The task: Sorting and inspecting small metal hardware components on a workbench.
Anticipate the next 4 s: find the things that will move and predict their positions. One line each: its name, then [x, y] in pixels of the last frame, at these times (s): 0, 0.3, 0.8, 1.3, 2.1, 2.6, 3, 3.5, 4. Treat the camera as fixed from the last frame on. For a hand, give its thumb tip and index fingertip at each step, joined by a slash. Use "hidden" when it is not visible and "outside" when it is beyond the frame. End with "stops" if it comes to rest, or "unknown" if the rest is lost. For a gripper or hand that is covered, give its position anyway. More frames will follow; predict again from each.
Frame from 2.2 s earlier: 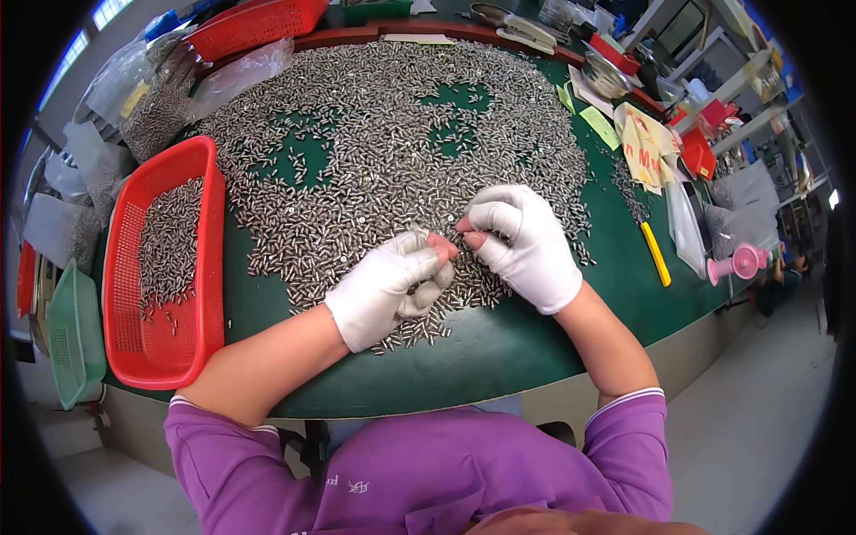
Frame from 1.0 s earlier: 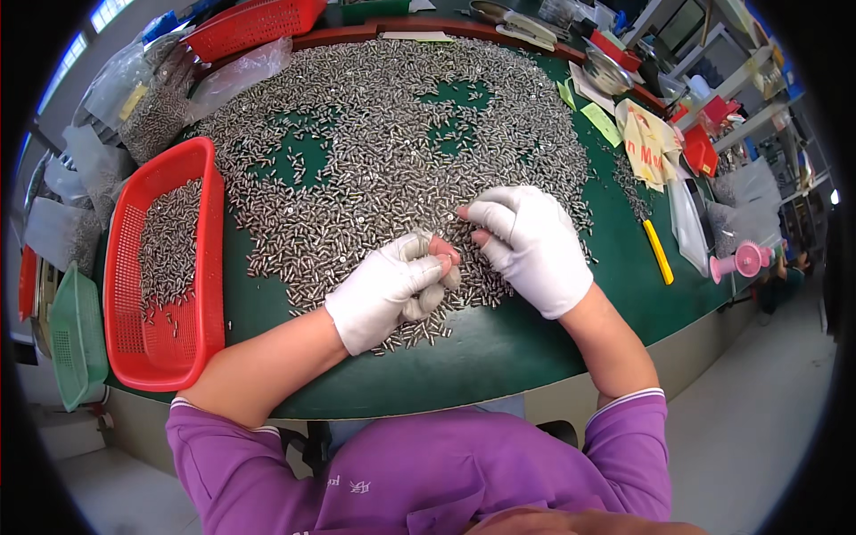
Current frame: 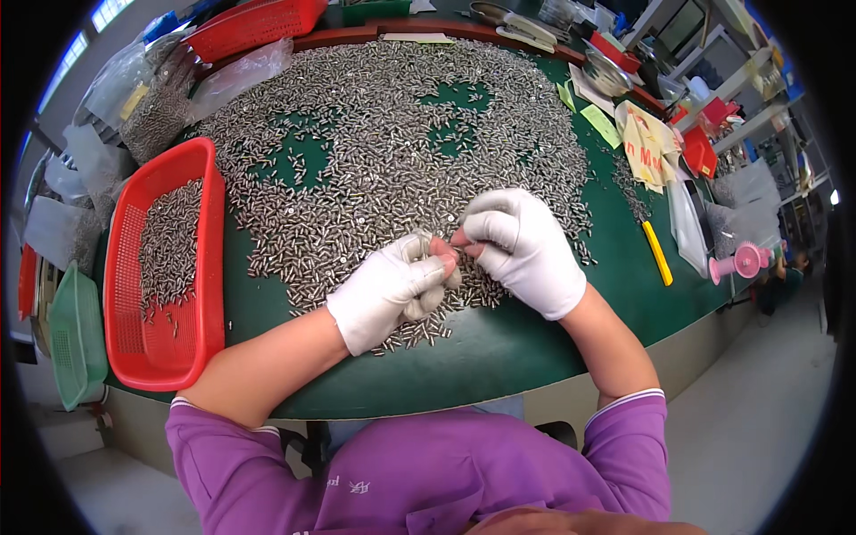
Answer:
left hand: [451, 258]/[450, 259] [452, 256]/[449, 262] [445, 248]/[451, 259] [448, 258]/[451, 254] [435, 239]/[443, 253] [449, 257]/[453, 262] [435, 244]/[447, 264] [441, 242]/[448, 253] [447, 252]/[449, 257]
right hand: [469, 248]/[466, 236] [474, 245]/[469, 224] [489, 232]/[492, 222] [464, 251]/[470, 240] [474, 233]/[478, 223] [462, 261]/[452, 246] [467, 240]/[464, 227] [468, 236]/[468, 226] [470, 244]/[463, 226]

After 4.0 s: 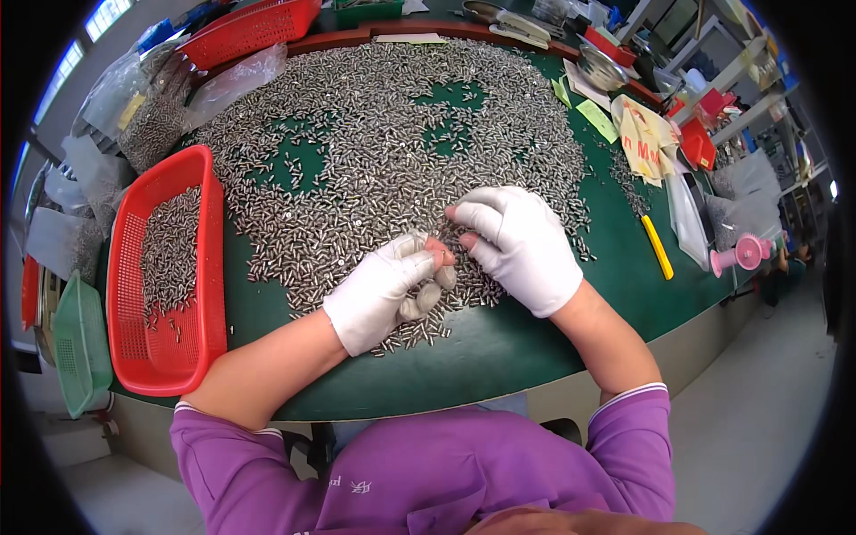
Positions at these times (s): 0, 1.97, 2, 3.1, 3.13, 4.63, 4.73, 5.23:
handful of small metal pins: [417, 286] [416, 291] [415, 291] [425, 271] [427, 270] [416, 290] [417, 284] [412, 275]
left hand: [444, 252]/[447, 257] [444, 257]/[447, 253] [444, 257]/[447, 255] [459, 277]/[452, 270] [459, 276]/[452, 269] [440, 256]/[446, 260] [438, 250]/[443, 258] [430, 242]/[440, 246]
right hand: [467, 244]/[459, 225] [474, 228]/[468, 206] [474, 230]/[467, 207] [517, 191]/[513, 175] [531, 183]/[524, 161] [462, 254]/[457, 232] [465, 236]/[458, 209] [471, 228]/[470, 217]

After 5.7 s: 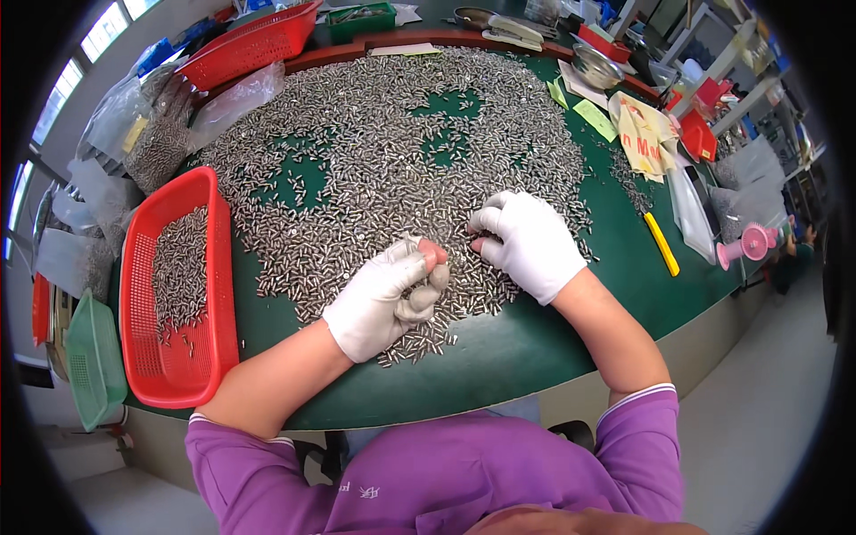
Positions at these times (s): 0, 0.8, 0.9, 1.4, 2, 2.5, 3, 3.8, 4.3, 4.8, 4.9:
left hand: [427, 249]/[436, 258] [431, 249]/[441, 261] [427, 247]/[439, 261] [445, 268]/[450, 264] [431, 249]/[444, 262] [439, 263]/[446, 260] [427, 247]/[440, 258] [423, 247]/[439, 264] [440, 269]/[448, 260] [428, 250]/[440, 263] [434, 249]/[443, 259]
right hand: [480, 242]/[482, 234] [488, 236]/[487, 223] [484, 236]/[487, 227] [458, 270]/[457, 252] [476, 241]/[480, 228] [460, 260]/[452, 236] [479, 227]/[485, 219] [479, 237]/[478, 223] [454, 265]/[446, 244] [473, 237]/[472, 225] [469, 237]/[471, 225]

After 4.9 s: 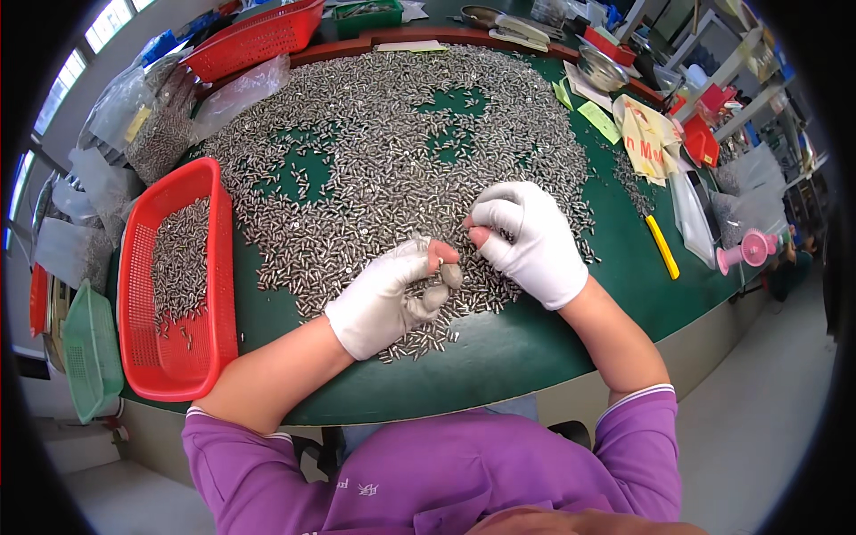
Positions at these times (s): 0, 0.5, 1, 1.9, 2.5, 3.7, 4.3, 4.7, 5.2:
handful of small metal pins: [421, 285] [419, 281] [420, 291] [415, 291] [420, 295] [400, 294] [363, 291] [161, 254] hidden
left hand: [439, 246]/[447, 256] [437, 247]/[446, 258] [440, 255]/[452, 256] [436, 252]/[448, 266] [443, 259]/[452, 260] [405, 261]/[428, 261] [348, 238]/[386, 260] [122, 210]/[161, 193] [124, 179]/[182, 152]
right hand: [474, 234]/[476, 222] [469, 242]/[468, 223] [461, 257]/[458, 243] [461, 248]/[462, 237] [457, 254]/[446, 249] [459, 241]/[453, 226] [456, 243]/[448, 233] [456, 244]/[449, 235] [484, 205]/[474, 189]

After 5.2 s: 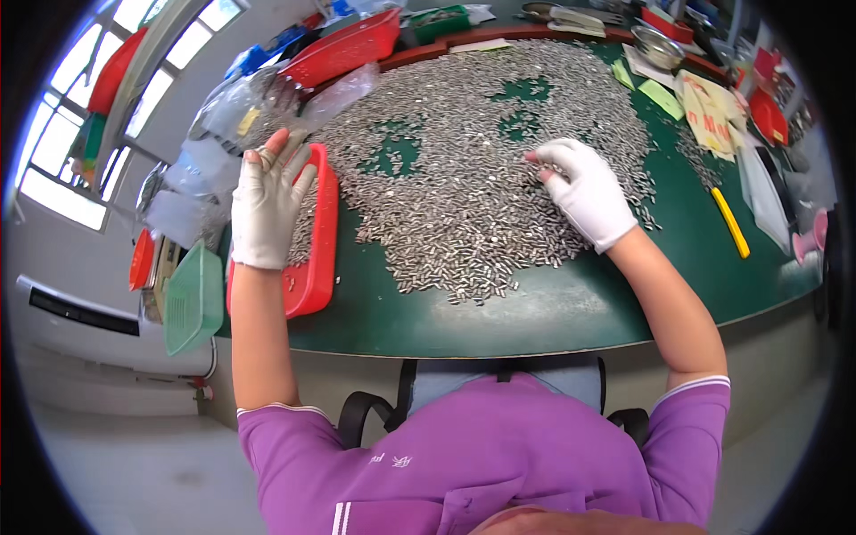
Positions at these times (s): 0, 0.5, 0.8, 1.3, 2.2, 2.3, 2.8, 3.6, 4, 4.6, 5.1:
handful of small metal pins: hidden hidden hidden [467, 191] [481, 203] [483, 200] [485, 215] [486, 220] [483, 217] stops
left hand: [249, 150]/[293, 136] [431, 166]/[473, 174] [447, 173]/[482, 181] [468, 187]/[483, 192] [474, 187]/[498, 204] [476, 186]/[501, 202] [488, 200]/[501, 206] [491, 202]/[502, 199] [488, 200]/[495, 207] [490, 200]/[502, 203] [483, 198]/[499, 205]
right hand: [544, 173]/[535, 160] [518, 216]/[517, 201] [521, 205]/[519, 192] [525, 198]/[523, 190] [529, 203]/[529, 195] [521, 190]/[521, 182] [522, 202]/[516, 189] [497, 198]/[492, 195] [540, 144]/[531, 134] [497, 209]/[499, 197] [531, 189]/[529, 178]

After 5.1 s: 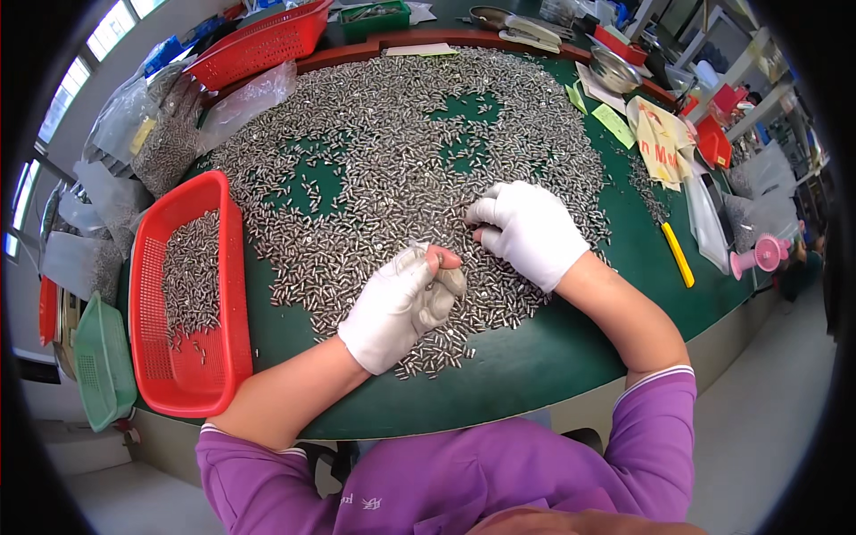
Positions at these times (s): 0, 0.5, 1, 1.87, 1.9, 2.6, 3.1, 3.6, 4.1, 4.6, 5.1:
right hand: [481, 232]/[477, 218] [485, 227]/[485, 220] [470, 233]/[470, 225] [461, 249]/[458, 238] [460, 253]/[456, 241] [467, 245]/[467, 239] [468, 250]/[467, 239] [456, 266]/[444, 250] [468, 240]/[475, 232] [460, 250]/[451, 234] [470, 241]/[470, 231]

